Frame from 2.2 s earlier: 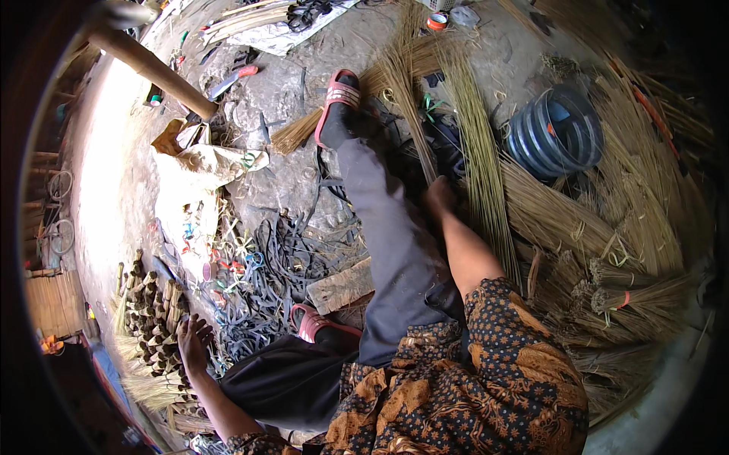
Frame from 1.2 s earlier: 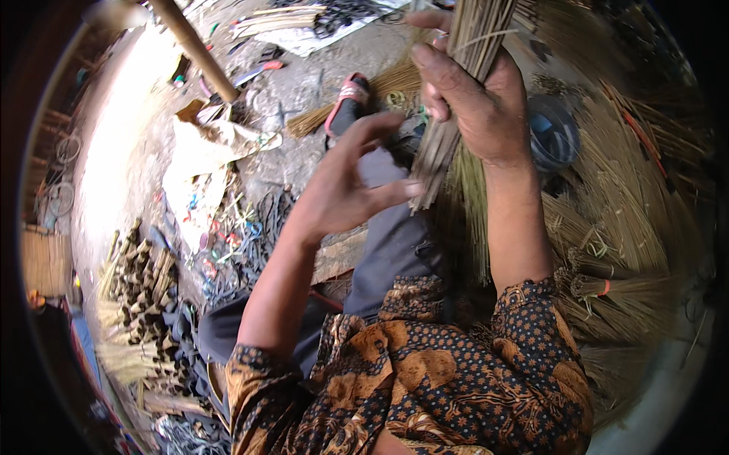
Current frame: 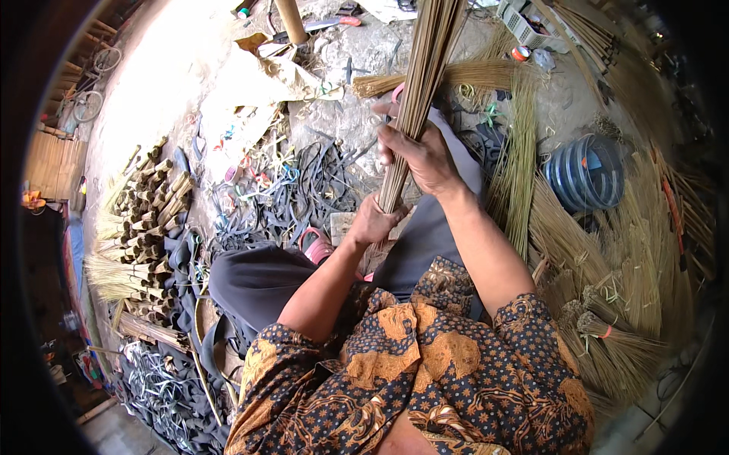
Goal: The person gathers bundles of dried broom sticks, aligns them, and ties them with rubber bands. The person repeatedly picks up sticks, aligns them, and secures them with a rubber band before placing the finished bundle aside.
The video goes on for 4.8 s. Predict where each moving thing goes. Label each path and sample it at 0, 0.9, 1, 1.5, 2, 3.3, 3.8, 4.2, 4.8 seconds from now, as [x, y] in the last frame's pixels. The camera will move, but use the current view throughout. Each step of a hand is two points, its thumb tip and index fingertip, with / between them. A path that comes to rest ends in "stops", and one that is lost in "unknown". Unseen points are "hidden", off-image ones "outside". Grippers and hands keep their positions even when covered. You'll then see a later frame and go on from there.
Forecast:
brown broom stick bundle: [419, 85] [433, 82] [432, 81] [379, 100] [383, 104] [392, 106] [351, 77] [416, 65] [404, 119]
handful of green broom sticks: hidden hidden hidden [522, 179] [524, 185] [543, 159] [364, 59] hidden hidden
left hand: [405, 209]/[397, 211] [419, 211]/[412, 210] [415, 206]/[410, 205] [391, 202]/[379, 207] [396, 205]/[383, 209] [419, 191]/[406, 197] [381, 159]/[379, 163] [408, 173]/[391, 145] [401, 211]/[403, 195]
right hand: [388, 135]/[377, 121] [392, 140]/[392, 147] [391, 141]/[392, 151] [520, 214]/[529, 221] [520, 223]/[525, 231] [533, 193]/[520, 193] [392, 165]/[411, 136] [360, 95]/[361, 90] [375, 192]/[373, 185]

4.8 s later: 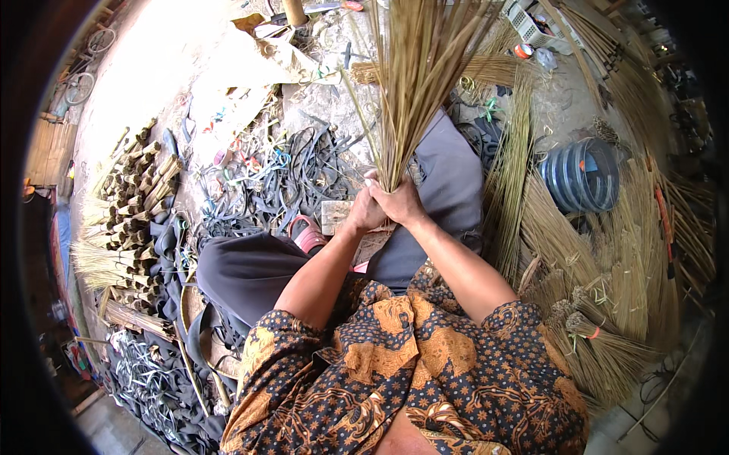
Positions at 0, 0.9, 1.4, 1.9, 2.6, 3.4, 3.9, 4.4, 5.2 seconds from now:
brown broom stick bundle: [404, 108] [398, 100] [445, 91] [448, 34] [311, 24] [243, 73] [262, 52] [352, 34] [383, 68]
black rubber strip: hidden hidden hidden hidden [374, 118] [348, 157] [359, 163] [355, 136] [330, 126]
left hand: [395, 202]/[398, 186] [398, 195]/[397, 176] [417, 203]/[407, 197] [402, 189]/[385, 176] [289, 118]/[281, 112] [239, 129]/[229, 126] [249, 120]/[238, 114] [303, 121]/[288, 124] [324, 137]/[315, 126]
right hand: [371, 181]/[369, 174] [373, 172]/[372, 166] [411, 122]/[407, 100] [384, 111]/[380, 119] [363, 129]/[366, 129] [341, 172]/[349, 166] [359, 164]/[358, 160] [357, 153]/[360, 155] [328, 131]/[324, 145]

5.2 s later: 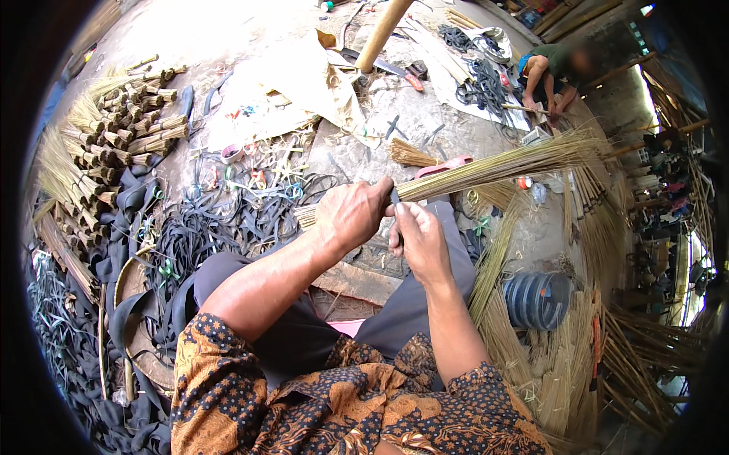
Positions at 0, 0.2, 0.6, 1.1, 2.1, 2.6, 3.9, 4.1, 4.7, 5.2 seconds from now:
brown broom stick bundle: [461, 177] [454, 163] [453, 156] [448, 160] [463, 202] [452, 185] [480, 186] [471, 185] [472, 185] [507, 211]
black rubber strip: [395, 200] [387, 193] [376, 189] [383, 201] [382, 202] [385, 214] [409, 212] [407, 216] [405, 226] [416, 237]
left hand: [382, 205]/[378, 191] [378, 196]/[370, 186] [373, 195]/[360, 183] [370, 201]/[362, 187] [382, 236]/[374, 227] [373, 213]/[369, 202] [403, 238]/[389, 212] [402, 226]/[383, 206] [398, 219]/[376, 214] [432, 257]/[423, 252]
right hand: [400, 207]/[385, 215] [414, 229]/[415, 213] [420, 284]/[408, 274] [395, 228]/[383, 234] [398, 215]/[403, 208] [391, 228]/[382, 234] [418, 228]/[408, 224] [423, 233]/[415, 242] [435, 280]/[440, 295] [432, 238]/[430, 230]

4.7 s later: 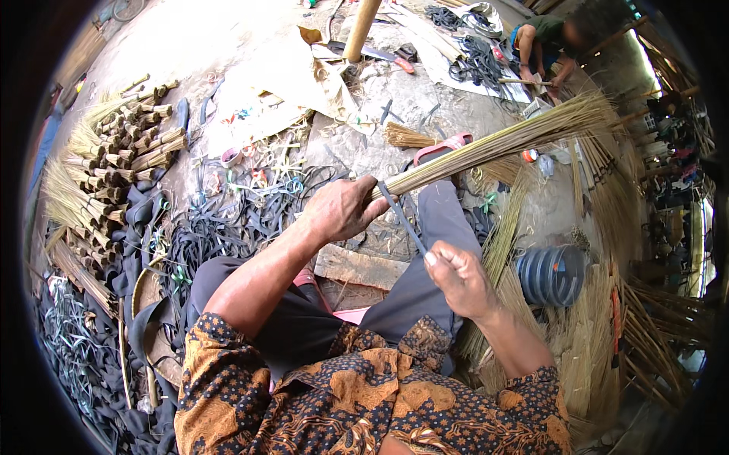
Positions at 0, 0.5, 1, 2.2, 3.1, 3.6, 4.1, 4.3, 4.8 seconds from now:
brown broom stick bundle: [461, 159] [499, 182] [462, 186] [421, 85] [387, 98] [365, 103] [351, 141] [318, 114] hidden
black rubber strip: [394, 207] [407, 218] [393, 205] [377, 152] [394, 221] [414, 241] [299, 237] [218, 233] [40, 220]
left hand: [388, 201]/[367, 199] [420, 236]/[415, 232] [395, 224]/[380, 211] [384, 156]/[379, 149] [425, 143]/[411, 159] [420, 159]/[397, 185] [360, 244]/[357, 235] [356, 216]/[347, 210] unknown
right hand: [428, 260]/[436, 275] [424, 217]/[422, 209] [408, 199]/[415, 197] [392, 172]/[401, 159] [367, 271]/[375, 274] [427, 247]/[427, 228] [429, 262]/[431, 252] [435, 259]/[434, 252] [429, 256]/[429, 252]

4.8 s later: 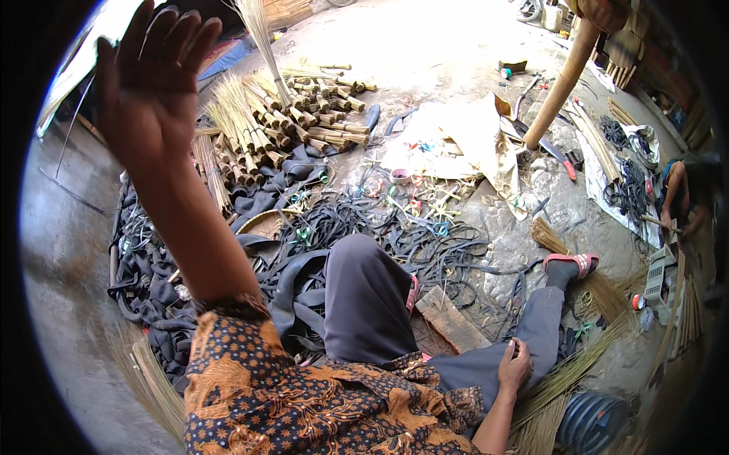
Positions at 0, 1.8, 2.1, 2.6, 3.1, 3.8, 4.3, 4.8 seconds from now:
left hand: [99, 54]/[152, 1] [559, 385]/[555, 366] [539, 223]/[530, 226] [528, 226]/[517, 224] [509, 213]/[503, 210] [501, 217]/[493, 214] [497, 218]/[488, 217] [495, 220]/[486, 219]
right hand: [513, 344]/[515, 341] [505, 346]/[509, 344] [490, 368]/[499, 359] outside outside outside outside outside

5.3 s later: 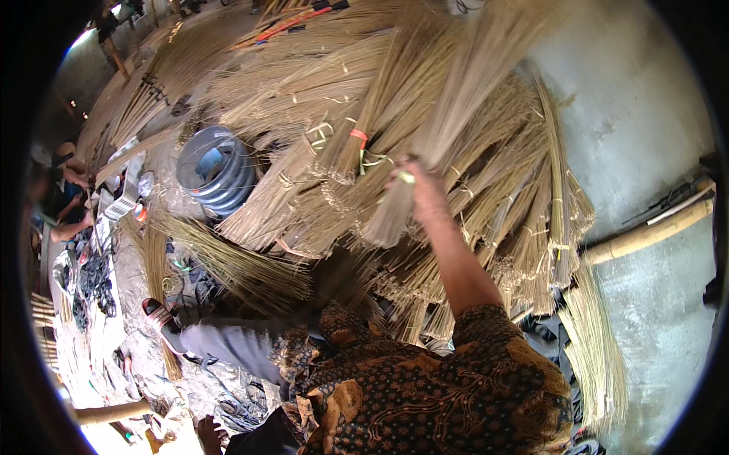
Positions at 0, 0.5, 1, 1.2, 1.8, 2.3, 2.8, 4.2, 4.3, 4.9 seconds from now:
thick brown broom stick bundle: [450, 119] [143, 351] [155, 385] [139, 395] [122, 327] [141, 398] [164, 437] [196, 406] stops
pale green bundle tie: [407, 177] [308, 288] [227, 383] [195, 400] [134, 373] [247, 158] hidden hidden hidden hidden
left hand: [204, 415]/[207, 412] [131, 359]/[133, 328] [110, 379]/[122, 383] [114, 387]/[123, 388] [203, 393]/[191, 391] outside [227, 411]/[232, 413] [254, 387]/[255, 384] stops
right hand: [400, 162]/[400, 158] [230, 361]/[209, 331] [234, 392]/[219, 372] [201, 409]/[184, 384] [133, 373]/[124, 347] [235, 141]/[235, 146] [211, 402]/[216, 390] [244, 387]/[252, 385] stops

